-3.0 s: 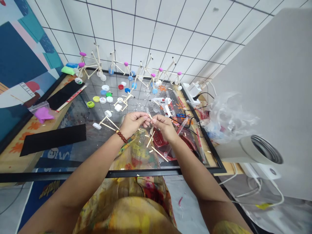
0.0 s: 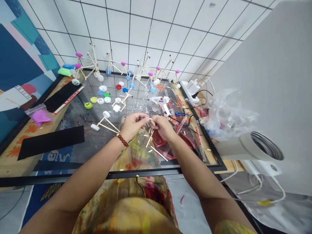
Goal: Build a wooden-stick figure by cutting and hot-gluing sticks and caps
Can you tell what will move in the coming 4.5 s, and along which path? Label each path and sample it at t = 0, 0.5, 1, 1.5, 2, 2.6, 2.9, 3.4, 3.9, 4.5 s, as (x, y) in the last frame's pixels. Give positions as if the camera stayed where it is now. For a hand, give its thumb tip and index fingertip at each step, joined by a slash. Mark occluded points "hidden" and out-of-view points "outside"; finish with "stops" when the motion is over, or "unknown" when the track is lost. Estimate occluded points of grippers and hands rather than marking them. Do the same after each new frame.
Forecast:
short wooden stick: (151, 120) (145, 121) (146, 119) (147, 120) (146, 112) (147, 116) (146, 116) (145, 118) (147, 118) (149, 117)
left hand: (150, 119)/(149, 118) (143, 119)/(144, 124) (140, 108)/(137, 122) (147, 118)/(145, 125) (145, 114)/(145, 116) (148, 119)/(147, 117) (148, 119)/(146, 114) (142, 117)/(144, 115) (147, 118)/(147, 122) (148, 117)/(148, 122)
right hand: (151, 117)/(154, 126) (146, 122)/(146, 124) (148, 120)/(148, 121) (148, 120)/(148, 123) (156, 111)/(157, 117) (150, 117)/(148, 118) (149, 119)/(147, 119) (150, 119)/(147, 120) (150, 120)/(146, 121) (151, 116)/(149, 117)

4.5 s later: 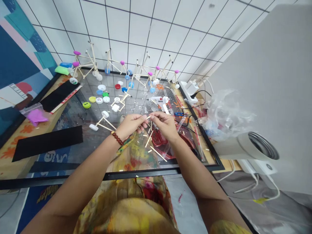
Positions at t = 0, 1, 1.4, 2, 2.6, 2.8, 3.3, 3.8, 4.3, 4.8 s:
short wooden stick: (148, 117) (145, 117) (147, 117) (148, 117) (147, 117) (145, 117) (142, 121) (140, 119) (138, 118) (138, 118)
left hand: (147, 117)/(147, 122) (144, 118)/(147, 122) (146, 117)/(145, 120) (146, 117)/(146, 120) (146, 119)/(145, 121) (143, 117)/(144, 122) (140, 120)/(142, 120) (146, 116)/(144, 118) (138, 112)/(138, 113) (137, 120)/(137, 122)
right hand: (151, 116)/(148, 117) (150, 117)/(148, 115) (150, 117)/(149, 117) (154, 116)/(151, 116) (152, 117)/(148, 118) (149, 119)/(145, 117) (150, 124)/(148, 125) (147, 119)/(148, 122) (147, 123)/(148, 123) (150, 120)/(150, 119)

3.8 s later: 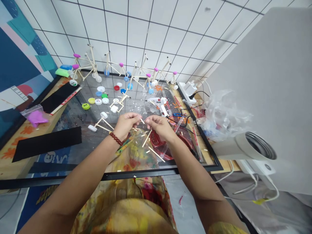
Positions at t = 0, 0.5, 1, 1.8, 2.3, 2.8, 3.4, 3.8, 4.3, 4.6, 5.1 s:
short wooden stick: (142, 121) (146, 120) (147, 117) (135, 127) (144, 121) (142, 114) (144, 122) (146, 125) (146, 123) (143, 121) (143, 120)
left hand: (144, 117)/(142, 119) (136, 113)/(136, 114) (136, 121)/(136, 123) (133, 117)/(136, 118) (143, 118)/(144, 124) (140, 113)/(140, 117) (144, 123)/(143, 124) (139, 127)/(149, 126) (143, 124)/(145, 126) (140, 121)/(140, 122) (141, 122)/(143, 119)
right hand: (145, 120)/(146, 123) (145, 123)/(146, 124) (148, 121)/(148, 120) (139, 128)/(139, 128) (147, 121)/(144, 121) (148, 119)/(148, 117) (148, 122)/(144, 123) (145, 124)/(145, 129) (150, 118)/(150, 126) (147, 119)/(147, 122) (147, 123)/(144, 122)

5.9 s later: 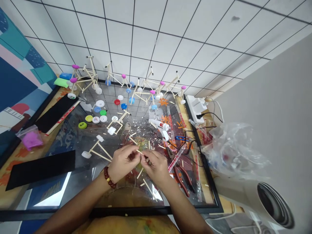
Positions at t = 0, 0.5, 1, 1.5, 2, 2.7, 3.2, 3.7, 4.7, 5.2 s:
left hand: (137, 153)/(140, 149) (139, 152)/(140, 146) (138, 152)/(140, 153) (138, 150)/(137, 155) (138, 154)/(138, 153) (137, 155)/(140, 150) (137, 154)/(140, 150) (137, 156)/(140, 152) (133, 150)/(135, 148) (124, 141)/(125, 142)
right hand: (142, 156)/(139, 154) (146, 154)/(143, 152) (146, 154)/(143, 147) (146, 152)/(143, 148) (143, 155)/(140, 156) (143, 154)/(141, 158) (143, 153)/(143, 160) (144, 154)/(143, 161) (146, 151)/(145, 159) (155, 149)/(157, 161)

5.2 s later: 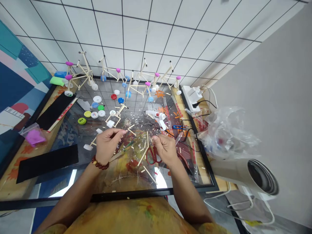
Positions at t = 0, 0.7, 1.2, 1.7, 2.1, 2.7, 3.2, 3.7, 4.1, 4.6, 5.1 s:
short wooden stick: (132, 132) (130, 132) (135, 139) (138, 140) (136, 138) (138, 140) (140, 141) (131, 139) (136, 139) (138, 144) (137, 144)
left hand: (123, 132)/(124, 133) (125, 137)/(127, 133) (132, 140)/(134, 140) (134, 143)/(136, 142) (131, 139)/(132, 141) (134, 142)/(135, 145) (135, 140)/(135, 149) (136, 141)/(136, 141) (135, 142)/(138, 146) (133, 147)/(137, 147) (135, 146)/(137, 150)
right hand: (152, 137)/(155, 148) (135, 134)/(135, 137) (141, 139)/(139, 137) (144, 141)/(139, 139) (149, 137)/(146, 134) (150, 136)/(147, 136) (149, 139)/(145, 139) (137, 144)/(136, 146) (140, 143)/(136, 136) (143, 142)/(138, 140) (140, 145)/(135, 144)

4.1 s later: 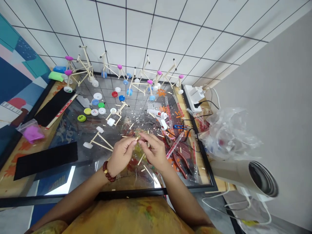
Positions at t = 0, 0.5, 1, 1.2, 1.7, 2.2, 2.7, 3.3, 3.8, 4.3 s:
short wooden stick: (137, 138) (139, 143) (139, 143) (138, 144) (139, 144) (136, 138) (126, 147) hidden hidden hidden
partly built stick figure with white cap: (118, 114) (118, 114) (118, 114) (118, 114) (118, 114) (118, 114) (118, 115) (116, 121) (117, 127) (103, 131)
left hand: (136, 141)/(139, 145) (133, 146)/(138, 146) (136, 145)/(138, 149) (136, 144)/(139, 147) (136, 145)/(138, 146) (134, 143)/(135, 144) (104, 118)/(106, 117) (123, 134)/(131, 121) (126, 137)/(134, 132) (117, 138)/(127, 132)
right hand: (141, 142)/(138, 135) (144, 141)/(139, 139) (141, 144)/(137, 143) (147, 139)/(142, 139) (140, 140)/(139, 146) (140, 134)/(139, 130) (118, 113)/(117, 112) (131, 129)/(124, 126) (136, 135)/(129, 135) (140, 131)/(139, 134)

